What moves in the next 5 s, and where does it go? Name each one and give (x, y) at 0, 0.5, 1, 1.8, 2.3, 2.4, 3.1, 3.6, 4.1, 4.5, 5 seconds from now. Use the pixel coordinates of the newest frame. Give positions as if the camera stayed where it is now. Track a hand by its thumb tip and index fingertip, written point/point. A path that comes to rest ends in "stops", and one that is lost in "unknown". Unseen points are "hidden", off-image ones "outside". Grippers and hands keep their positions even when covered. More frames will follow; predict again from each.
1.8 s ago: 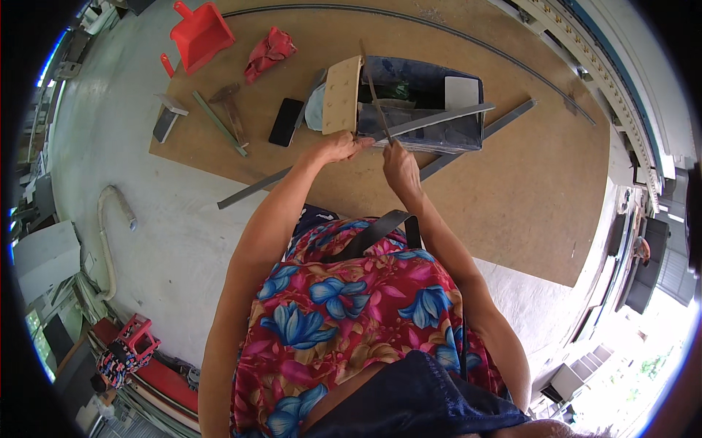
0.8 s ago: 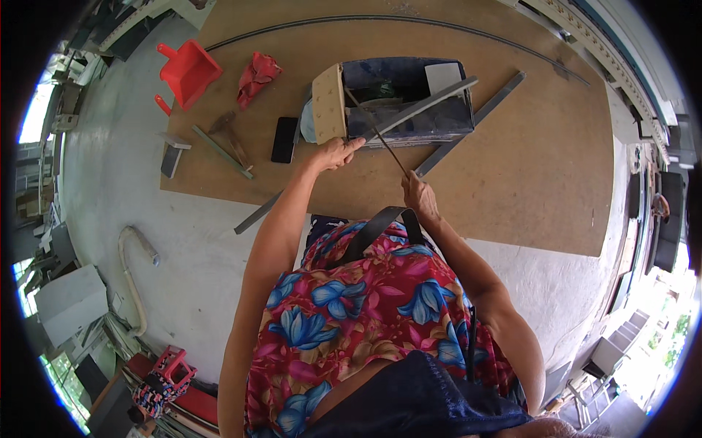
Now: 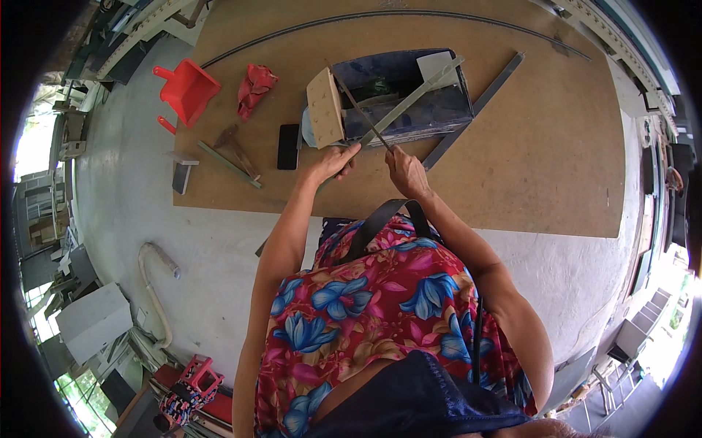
flat metal file: (364, 115) (360, 116) (363, 121) (365, 122) (372, 128) (364, 118) (374, 130) (368, 123) (374, 132) (369, 126) (365, 121)
left hand: (360, 147)/(350, 170) (359, 143)/(345, 163) (357, 144)/(343, 163) (359, 143)/(342, 166) (359, 143)/(342, 167) (360, 144)/(344, 166) (360, 145)/(344, 168) (360, 143)/(342, 165) (358, 144)/(344, 161) (360, 149)/(348, 152) (364, 147)/(344, 159)
right hand: (390, 156)/(393, 157) (387, 155)/(392, 157) (391, 158)/(393, 159) (392, 161)/(394, 162) (396, 163)/(401, 167) (392, 157)/(396, 161) (397, 169)/(400, 170) (395, 163)/(397, 164) (404, 172)/(407, 172) (401, 164)/(402, 162) (394, 160)/(397, 160)

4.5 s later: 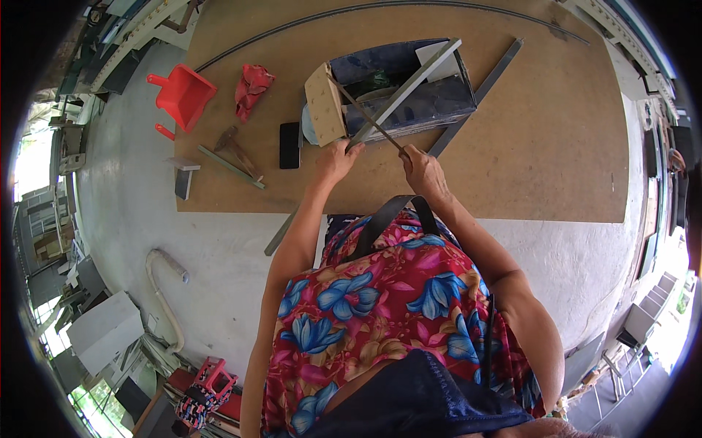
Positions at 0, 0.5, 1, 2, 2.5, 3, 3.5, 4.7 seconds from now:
flat metal file: (371, 120) (367, 116) (359, 109) (364, 111) (375, 119) (371, 120) (358, 107) (371, 99)
right hand: (405, 158)/(406, 155) (398, 154)/(401, 154) (393, 148)/(395, 147) (391, 147)/(392, 142) (402, 162)/(403, 156) (402, 158)/(403, 155) (395, 149)/(396, 144) (406, 143)/(407, 139)

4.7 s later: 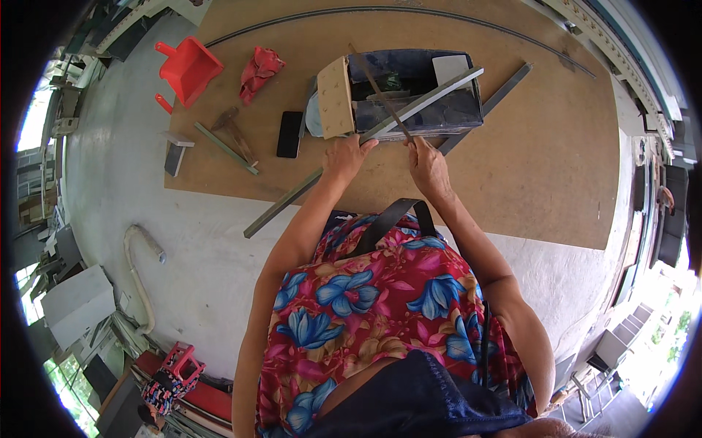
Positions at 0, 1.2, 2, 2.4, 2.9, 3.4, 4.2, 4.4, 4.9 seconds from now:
flat metal file: (383, 100) (379, 117) (389, 123) (389, 119) (369, 102) (365, 103) (371, 109) (376, 116) (376, 119)
right hand: (412, 147)/(412, 143) (404, 154)/(407, 155) (415, 167)/(417, 168) (408, 157)/(410, 158) (395, 146)/(398, 147) (394, 146)/(398, 149) (396, 154)/(398, 153) stops

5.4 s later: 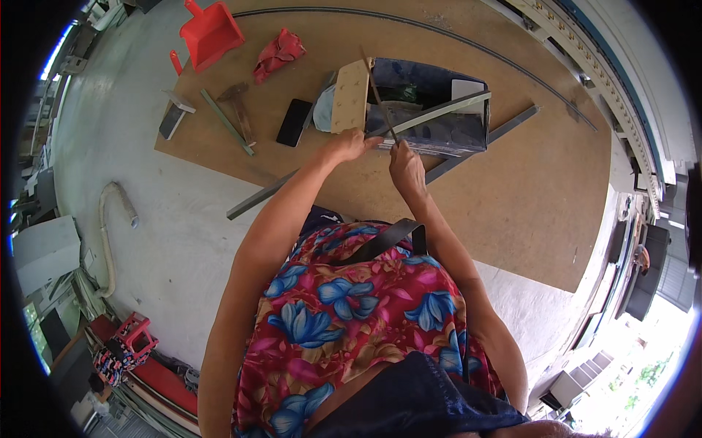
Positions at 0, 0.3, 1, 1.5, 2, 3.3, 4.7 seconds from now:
flat metal file: (380, 103) (388, 119) (390, 125) (379, 108) (383, 115) (394, 136) (394, 120)
right hand: (396, 156)/(399, 156) (399, 164)/(403, 165) (401, 170)/(404, 171) (398, 157)/(400, 158) (395, 159)/(399, 160) (415, 180)/(413, 183) (405, 164)/(400, 169)

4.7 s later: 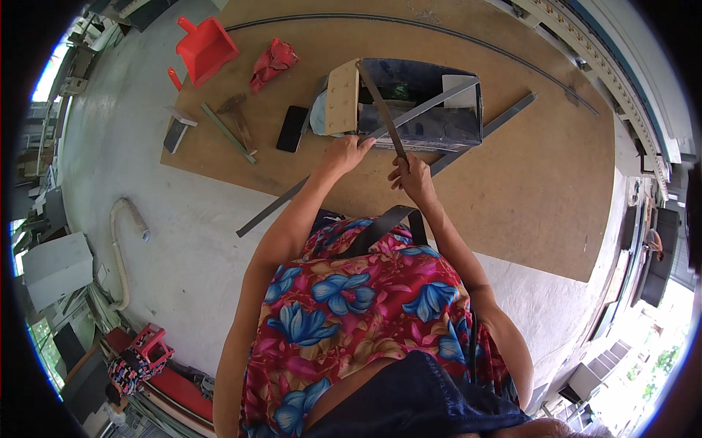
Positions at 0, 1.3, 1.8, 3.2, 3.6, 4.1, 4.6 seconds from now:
long grey metal channel bar: (369, 138) (365, 135) (370, 124) (348, 134) (359, 141) stops
flat metal file: (387, 118) (395, 112) (409, 102) (458, 160) (407, 129) (381, 127) (379, 126)
left hand: (373, 141)/(354, 146) (364, 140)/(349, 149) (375, 138)/(357, 139) (359, 133)/(349, 149) (368, 134)/(355, 151) (372, 142)/(351, 149) (373, 141)/(351, 149)
right hand: (401, 161)/(397, 166) (403, 155)/(400, 149) (401, 152)/(404, 139) (459, 165)/(451, 163) (417, 159)/(413, 145) (394, 152)/(396, 155) (391, 154)/(392, 154)

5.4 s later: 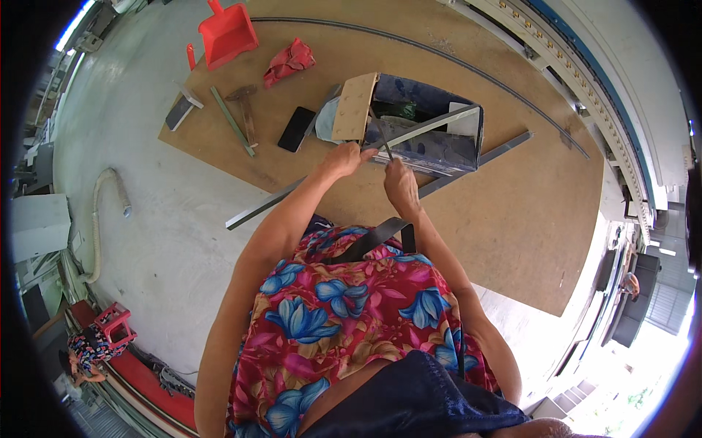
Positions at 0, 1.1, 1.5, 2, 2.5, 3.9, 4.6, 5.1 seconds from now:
flat metal file: (385, 141) (397, 168) (400, 174) (393, 143) (379, 125) (375, 117) stops
right hand: (391, 168)/(393, 172) (408, 201)/(408, 197) (407, 199)/(404, 206) (406, 179)/(404, 183) (388, 160)/(391, 163) (389, 157)/(392, 157) stops

